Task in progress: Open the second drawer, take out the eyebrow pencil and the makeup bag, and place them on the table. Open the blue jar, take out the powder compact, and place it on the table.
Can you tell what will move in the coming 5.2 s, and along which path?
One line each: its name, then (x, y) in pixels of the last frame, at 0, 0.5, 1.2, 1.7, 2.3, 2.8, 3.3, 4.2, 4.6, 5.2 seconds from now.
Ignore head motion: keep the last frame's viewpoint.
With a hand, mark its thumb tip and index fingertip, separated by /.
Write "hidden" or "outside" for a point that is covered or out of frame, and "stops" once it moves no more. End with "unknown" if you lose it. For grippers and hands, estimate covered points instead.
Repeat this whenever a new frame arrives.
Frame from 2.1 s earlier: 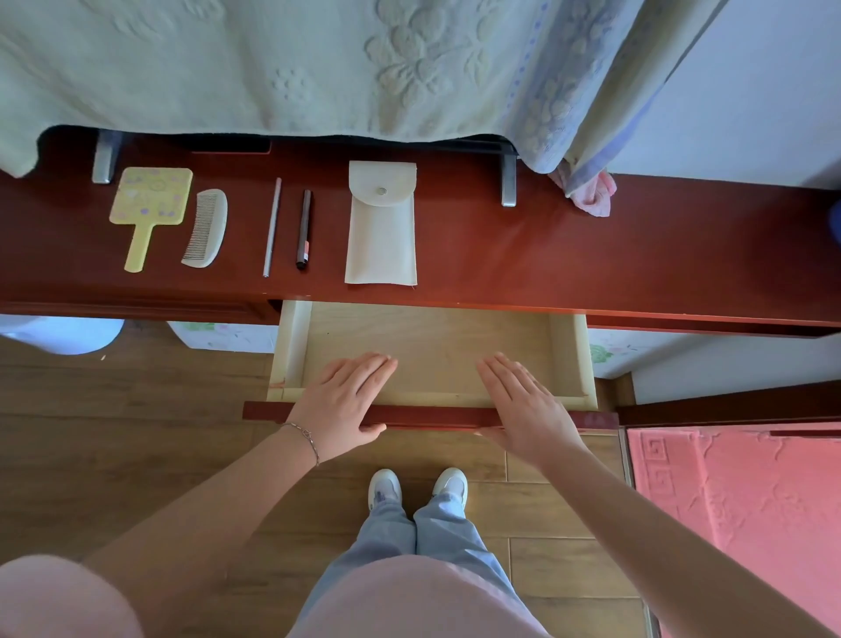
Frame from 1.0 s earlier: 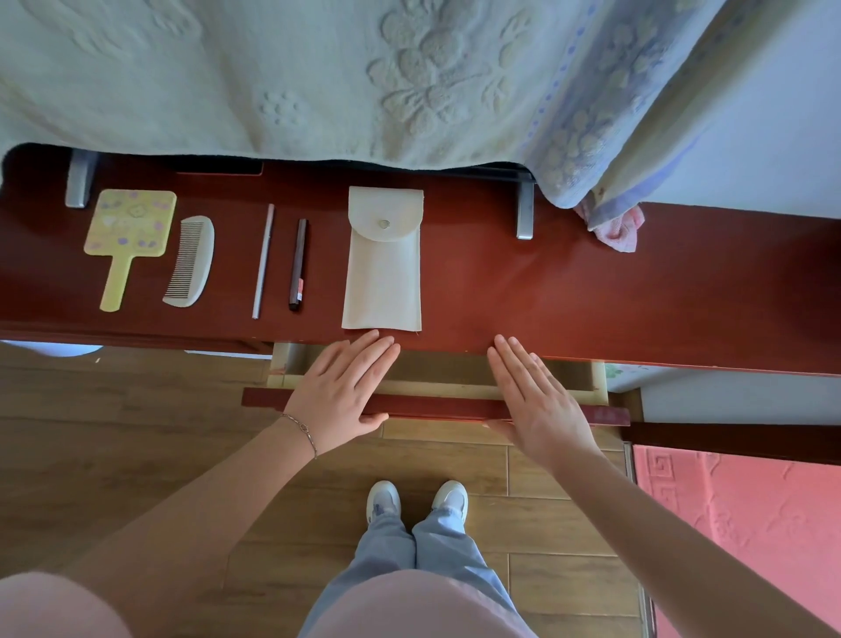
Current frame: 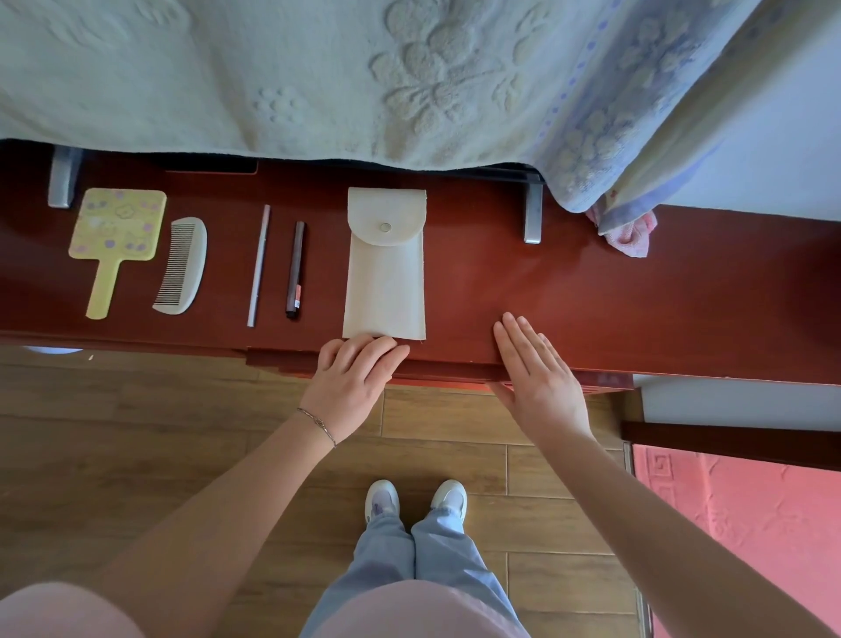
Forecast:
wooden drawer with red front: (440, 372) (445, 370) (463, 372) (463, 372) (463, 372) hidden hidden hidden hidden hidden
left hand: (379, 362)/(401, 343) (374, 350)/(402, 341) (441, 403)/(457, 363) (641, 462)/(660, 419) (811, 472)/(817, 423) outside outside outside outside outside
right hand: (497, 381)/(504, 325) (503, 361)/(501, 322) (544, 414)/(555, 362) (748, 563)/(799, 519) outside outside outside outside outside outside

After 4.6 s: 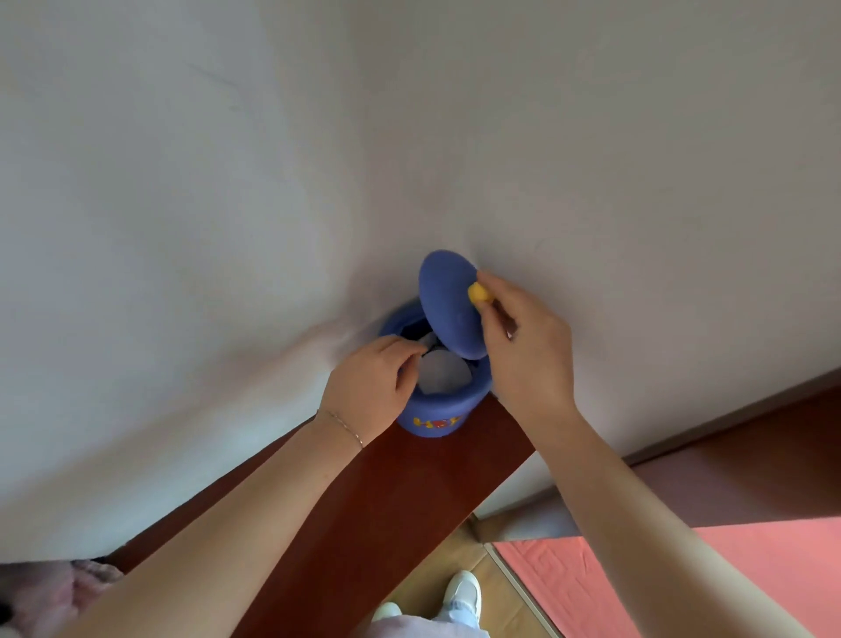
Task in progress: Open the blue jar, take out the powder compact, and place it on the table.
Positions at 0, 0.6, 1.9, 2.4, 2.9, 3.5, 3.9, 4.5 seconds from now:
blue jar lid with yellow knob: (455, 304) (483, 326) (463, 318) (431, 347) (432, 351) (430, 352) (429, 350) (436, 350)
round white powder compact: (444, 372) hidden (395, 356) (319, 457) (304, 501) (304, 509) stops
left hand: (416, 357)/(420, 353) (449, 352)/(446, 358) (374, 323)/(382, 312) (291, 426)/(307, 415) (277, 473)/(290, 462) (273, 484)/(288, 473) (274, 491)/(277, 468) (242, 555)/(230, 515)
right hand: (481, 297)/(476, 270) (515, 325)/(509, 293) (490, 315)/(487, 283) (447, 338)/(444, 322) (443, 348)/(439, 328) (442, 345)/(436, 326) (439, 345)/(434, 320) (308, 563)/(308, 507)

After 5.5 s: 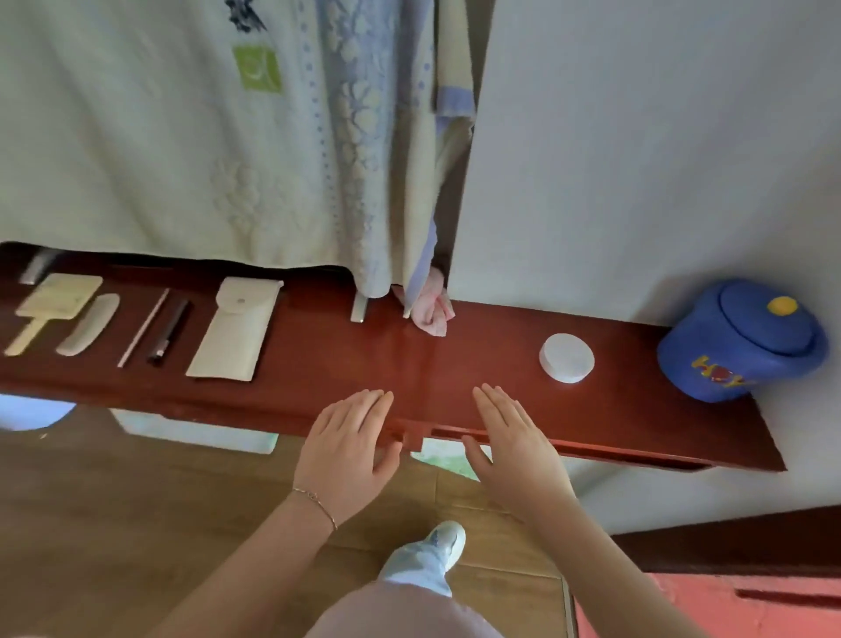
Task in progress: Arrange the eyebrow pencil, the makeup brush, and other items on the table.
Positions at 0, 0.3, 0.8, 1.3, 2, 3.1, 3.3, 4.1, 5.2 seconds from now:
thin silver-pink cosmetic pencil: (143, 328) (143, 328) (143, 328) (143, 328) (156, 317) (90, 322) (87, 317) (67, 314) (75, 325)
left hand: (397, 440)/(384, 406) (268, 487)/(257, 446) (123, 423)/(136, 392) (98, 384)/(112, 350) (144, 335)/(143, 327) (68, 322)/(89, 332) (66, 323)/(91, 328) (52, 313)/(72, 319) (68, 317)/(82, 322)
right hand: (461, 426)/(474, 378) (369, 458)/(383, 399) (222, 395)/(247, 349) (160, 361)/(198, 326) (135, 350)/(161, 317) (118, 289)/(105, 291) (111, 285)/(98, 288) (102, 275)/(92, 280) (148, 258)/(140, 258)

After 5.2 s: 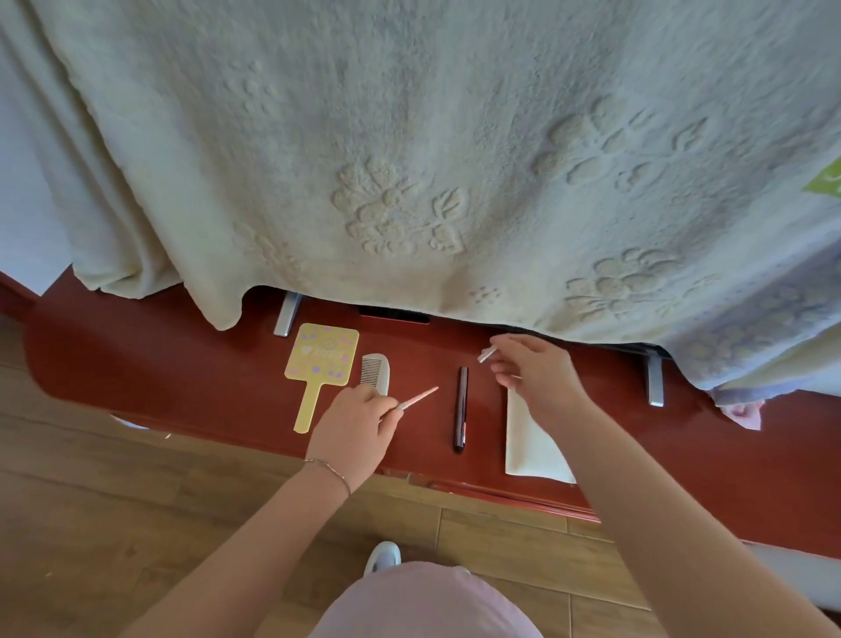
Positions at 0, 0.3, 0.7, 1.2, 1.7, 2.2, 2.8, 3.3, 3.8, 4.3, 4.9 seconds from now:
small translucent pencil cap: (488, 354) (451, 364) (437, 355) stops
dark eyebrow pencil: (461, 409) (461, 409) (461, 409) (461, 409) (461, 406) (463, 398) (481, 410) (466, 435) (457, 398) stops
short dark pencil cap: hidden hidden hidden hidden hidden hidden hidden (561, 354) (488, 374) (477, 367) (480, 371)
left hand: (400, 402)/(395, 400) (411, 397)/(405, 387) (422, 380)/(413, 372) (425, 373)/(417, 366) (431, 386)/(421, 382) (469, 408)/(455, 406) (487, 418)/(472, 418) (474, 441)/(458, 453) (462, 395)/(444, 402) (462, 395)/(439, 402) (469, 404)/(435, 420)
right hand: (494, 341)/(489, 341) (448, 346)/(449, 346) (435, 337)/(444, 349) (431, 336)/(446, 353) (455, 368)/(471, 376) (474, 371)/(473, 383) (500, 380)/(494, 388) (555, 349)/(548, 359) (484, 364)/(488, 377) (470, 365)/(482, 383) (481, 356)/(492, 369)

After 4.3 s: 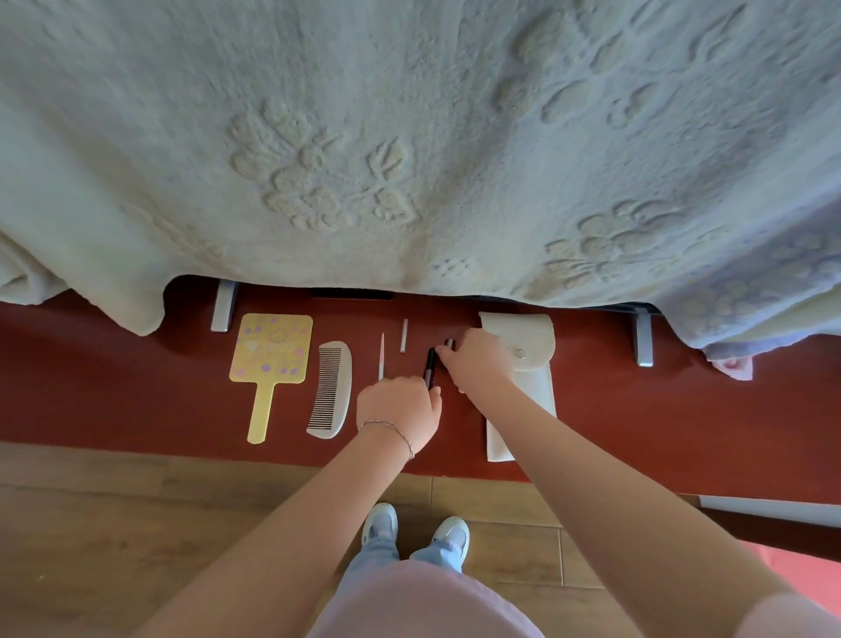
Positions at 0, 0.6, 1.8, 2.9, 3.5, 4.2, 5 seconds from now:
cream makeup pouch with snap flap: (524, 383) (524, 383) (521, 439) (509, 485) (491, 474) (466, 464) (468, 451)
makeup brush in clear sleeve: hidden hidden hidden hidden (539, 409) (562, 364) (581, 412)
left hand: (435, 380)/(411, 387) (444, 389)/(408, 409) (529, 402)/(522, 402) (520, 464)/(524, 446) (506, 451)/(503, 439) (480, 445)/(476, 431) (475, 427)/(469, 418)
right hand: (442, 343)/(457, 363) (453, 335)/(467, 347) (548, 399)/(537, 393) (547, 400)/(550, 384) (534, 383)/(525, 383) (628, 298)/(625, 300) (568, 335)/(561, 337)

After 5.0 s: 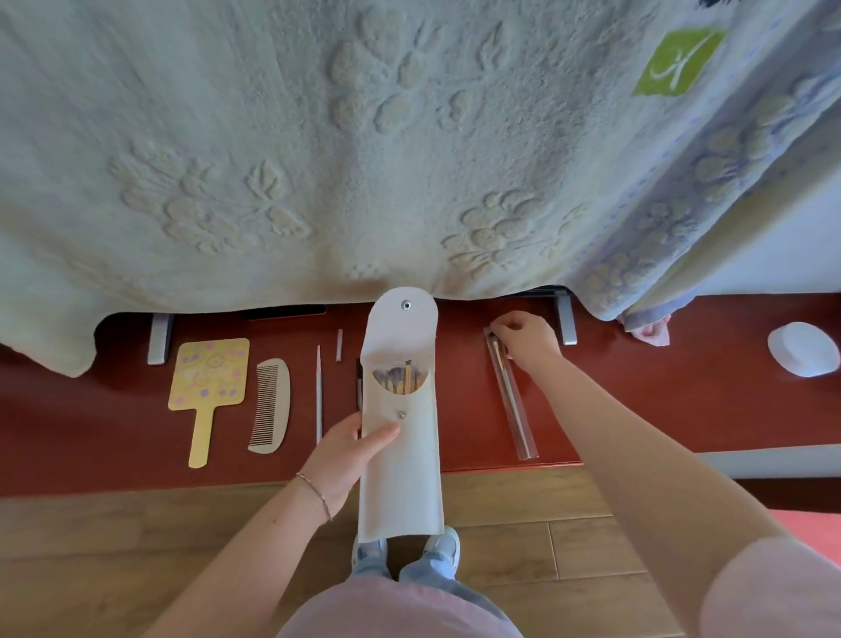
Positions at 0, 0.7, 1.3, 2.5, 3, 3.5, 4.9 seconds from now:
cream makeup pouch with snap flap: (401, 445) (422, 444) (393, 450) (412, 450) (415, 448) (413, 449) (421, 440)
makeup brush in clear sleeve: hidden (433, 373) (490, 325) (465, 364) stops
left hand: (403, 420)/(402, 413) (424, 418)/(424, 411) (395, 426)/(397, 419) (411, 414)/(415, 415) (401, 405)/(417, 405) (414, 389)/(420, 405) (422, 391)/(421, 390)
right hand: (495, 325)/(490, 328) (434, 364)/(433, 354) (520, 272)/(525, 268) (425, 364)/(413, 355) (444, 410)/(427, 403) (437, 416)/(413, 401) (424, 391)/(438, 368)

